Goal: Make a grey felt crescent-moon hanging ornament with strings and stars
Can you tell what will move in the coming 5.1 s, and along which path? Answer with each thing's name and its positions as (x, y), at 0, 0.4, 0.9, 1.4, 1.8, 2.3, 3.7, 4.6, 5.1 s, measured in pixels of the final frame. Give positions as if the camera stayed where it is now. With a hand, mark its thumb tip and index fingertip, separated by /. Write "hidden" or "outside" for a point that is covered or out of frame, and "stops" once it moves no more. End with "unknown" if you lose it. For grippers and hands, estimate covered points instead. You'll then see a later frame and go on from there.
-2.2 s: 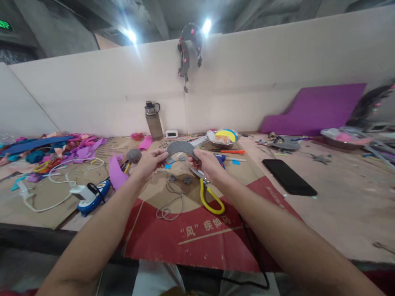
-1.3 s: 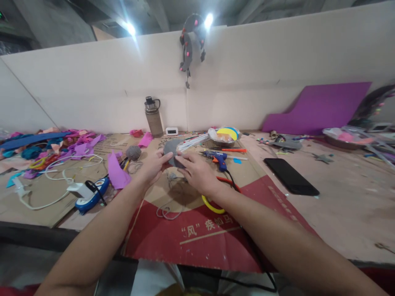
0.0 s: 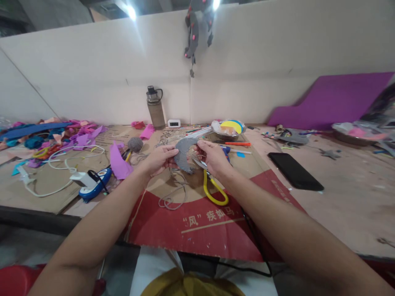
grey felt crescent moon: (182, 151) (182, 150) (181, 149) (182, 151) (177, 147) (180, 145) (179, 143) (179, 143) (171, 142)
left hand: (180, 151)/(185, 150) (180, 149)/(185, 149) (169, 136)/(183, 148) (178, 148)/(180, 146) (176, 147)/(171, 147) (171, 139)/(173, 143) (176, 152)/(175, 150) (174, 146)/(175, 148) (166, 143)/(167, 143)
right hand: (197, 142)/(197, 147) (197, 142)/(197, 145) (198, 140)/(197, 143) (197, 142)/(198, 146) (191, 147)/(196, 144) (188, 150)/(185, 154) (192, 147)/(195, 149) (192, 148)/(195, 150) (194, 145)/(191, 149)

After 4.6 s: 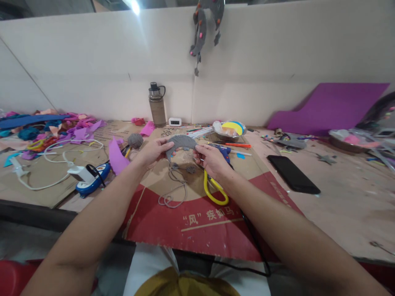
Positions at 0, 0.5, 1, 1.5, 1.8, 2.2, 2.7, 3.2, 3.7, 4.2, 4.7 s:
grey felt crescent moon: (181, 141) (173, 140) (161, 133) (166, 138) (163, 137) (167, 141) (165, 147) (156, 171) (157, 180) stops
string of grey felt stars: (191, 170) (191, 170) (191, 170) (191, 170) (191, 170) (190, 168) (189, 166) (188, 164) (188, 159) (185, 152) (185, 158)
left hand: (176, 144)/(176, 145) (167, 140)/(168, 140) (157, 142)/(158, 133) (159, 145)/(159, 138) (156, 144)/(155, 138) (159, 148)/(160, 140) (159, 145)/(160, 141) (159, 159)/(154, 156) (155, 164)/(158, 159) (179, 161)/(181, 157) (163, 147)/(163, 148)
right hand: (195, 147)/(197, 149) (196, 143)/(193, 147) (192, 150)/(191, 150) (194, 151)/(190, 151) (191, 157)/(189, 157) (188, 170)/(187, 168) (189, 169)/(186, 170) (194, 156)/(194, 155) (196, 153)/(193, 151) (196, 148)/(192, 144) (191, 160)/(186, 159)

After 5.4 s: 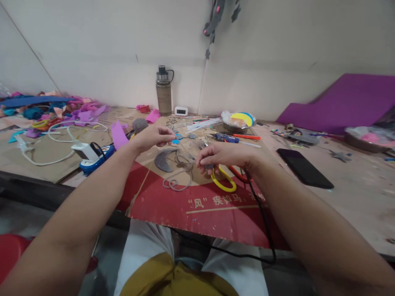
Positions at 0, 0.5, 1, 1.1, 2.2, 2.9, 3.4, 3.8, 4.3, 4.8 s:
grey felt crescent moon: (161, 160) (161, 160) (161, 160) (161, 160) (182, 143) (176, 148) stops
string of grey felt stars: (196, 156) (186, 152) (212, 139) (215, 139) (187, 157) (192, 144) (198, 149) (193, 151) (192, 151) (193, 163)
left hand: (176, 138)/(175, 141) (184, 141)/(181, 145) (174, 159)/(164, 149) (173, 161)/(166, 148) unknown
right hand: (200, 166)/(200, 171) (183, 152)/(179, 144) (211, 121)/(208, 125) (216, 116)/(213, 121) (193, 147)/(194, 151) (193, 130)/(193, 135) (196, 135)/(190, 142) (192, 142)/(187, 147) (192, 158)/(187, 151) (189, 159)/(182, 159)

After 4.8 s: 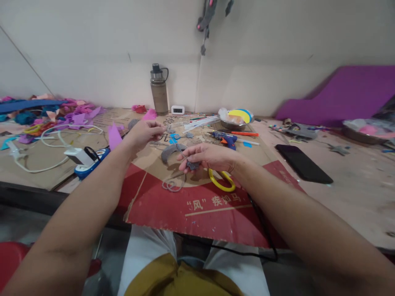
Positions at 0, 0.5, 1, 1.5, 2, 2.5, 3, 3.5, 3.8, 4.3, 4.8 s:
string of grey felt stars: (190, 164) (188, 165) (186, 168) (186, 166) (186, 165) (185, 166) (183, 168) (180, 166) (179, 164) (181, 159) (150, 134)
long loose grey string: (173, 183) (173, 183) (173, 183) (173, 183) (173, 183) (173, 183) (173, 183) (173, 183) (173, 183) (178, 176) (174, 166)
left hand: (166, 130)/(164, 131) (161, 137)/(161, 136) (159, 145)/(159, 146) (157, 143)/(153, 145) (159, 142)/(158, 142) (158, 144)/(159, 144) (159, 146)/(159, 145) (163, 141)/(162, 142) (166, 139)/(165, 139) (166, 137)/(166, 137) (136, 104)/(140, 106)
right hand: (186, 161)/(180, 160) (184, 162)/(181, 163) (184, 167)/(183, 171) (185, 163)/(186, 169) (183, 163)/(184, 167) (185, 165)/(180, 163) (186, 169)/(176, 164) (186, 169)/(179, 171) (184, 168)/(180, 173) (183, 152)/(184, 159) (190, 165)/(182, 162)

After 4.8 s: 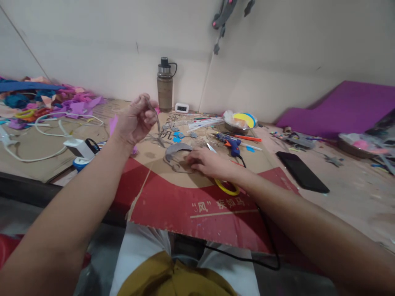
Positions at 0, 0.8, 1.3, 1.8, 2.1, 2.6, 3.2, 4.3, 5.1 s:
string of grey felt stars: (157, 130) (152, 126) (156, 127) (174, 149) (178, 148) (188, 150) (186, 147) stops
long loose grey string: (179, 165) (187, 170) (204, 178) stops
left hand: (146, 97)/(150, 99) (129, 92)/(126, 88) (142, 92)/(147, 99) (178, 123)/(176, 124) (176, 121)/(174, 121) (179, 121)/(175, 123) (172, 114)/(170, 116) (186, 123)/(184, 122) (189, 127)/(189, 134)
right hand: (195, 165)/(186, 162) (194, 170)/(190, 178) (201, 134)/(198, 137) (175, 131)/(175, 126) (181, 137)/(181, 136) (184, 129)/(186, 132) (184, 133)/(185, 134) (185, 129)/(187, 131) (188, 126)/(190, 125)

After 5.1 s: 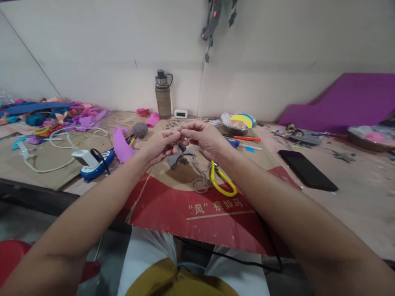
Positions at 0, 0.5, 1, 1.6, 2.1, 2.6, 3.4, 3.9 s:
string of grey felt stars: (182, 151) (181, 152) (178, 157) (181, 158) (184, 161) (177, 158) (164, 166) (163, 165)
left hand: (181, 133)/(183, 139) (182, 133)/(184, 140) (186, 140)/(184, 145) (177, 150)/(177, 153) (172, 160)/(172, 152) (174, 143)/(175, 144) (177, 150)/(173, 154) (171, 153)/(171, 155)
right hand: (181, 131)/(183, 131) (181, 132)/(185, 130) (179, 134)/(184, 134) (179, 143)/(181, 139) (179, 141)/(179, 137) (174, 138)/(176, 134) (173, 143)/(173, 138) (167, 149)/(167, 146)

